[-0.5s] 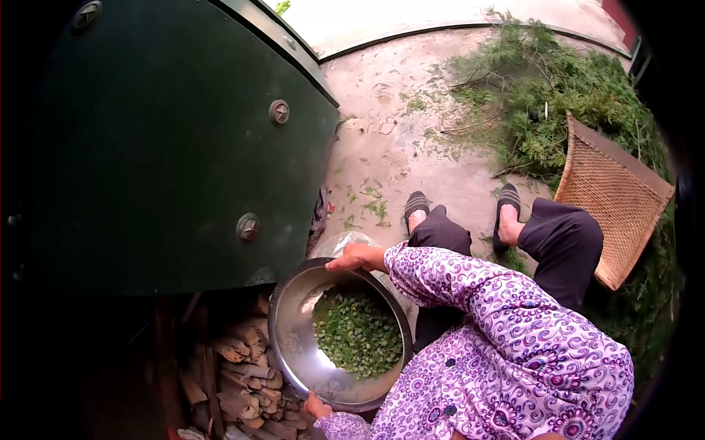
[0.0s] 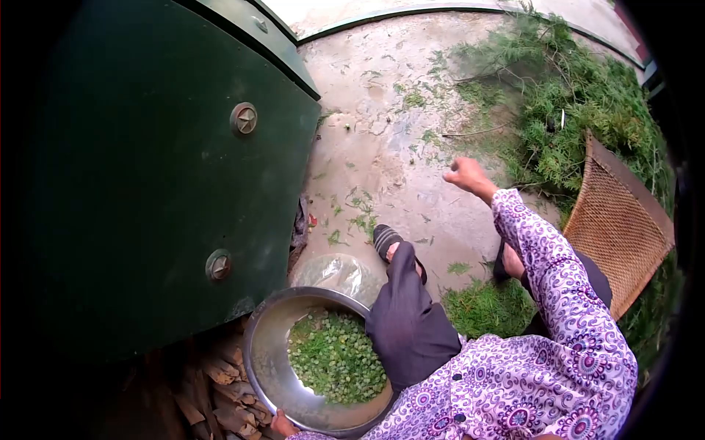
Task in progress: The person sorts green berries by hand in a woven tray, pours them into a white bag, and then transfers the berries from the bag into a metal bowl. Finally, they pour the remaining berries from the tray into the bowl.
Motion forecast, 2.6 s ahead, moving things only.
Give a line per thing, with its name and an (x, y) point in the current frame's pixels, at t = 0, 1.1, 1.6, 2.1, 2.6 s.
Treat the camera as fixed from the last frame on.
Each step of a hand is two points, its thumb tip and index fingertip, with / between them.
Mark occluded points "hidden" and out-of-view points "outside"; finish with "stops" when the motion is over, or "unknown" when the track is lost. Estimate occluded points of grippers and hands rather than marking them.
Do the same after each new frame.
metal bowl of green berries: (322, 361) (304, 346) (307, 333) (320, 338) (318, 344)
left hand: (278, 408)/(280, 410) (278, 342)/(279, 346) (282, 318)/(281, 323) (289, 338)/(285, 340) (290, 377)/(288, 378)
right hand: (445, 178)/(453, 171) (345, 128)/(347, 126) (480, 176)/(475, 177) (620, 273)/(634, 265) (606, 305)/(606, 303)

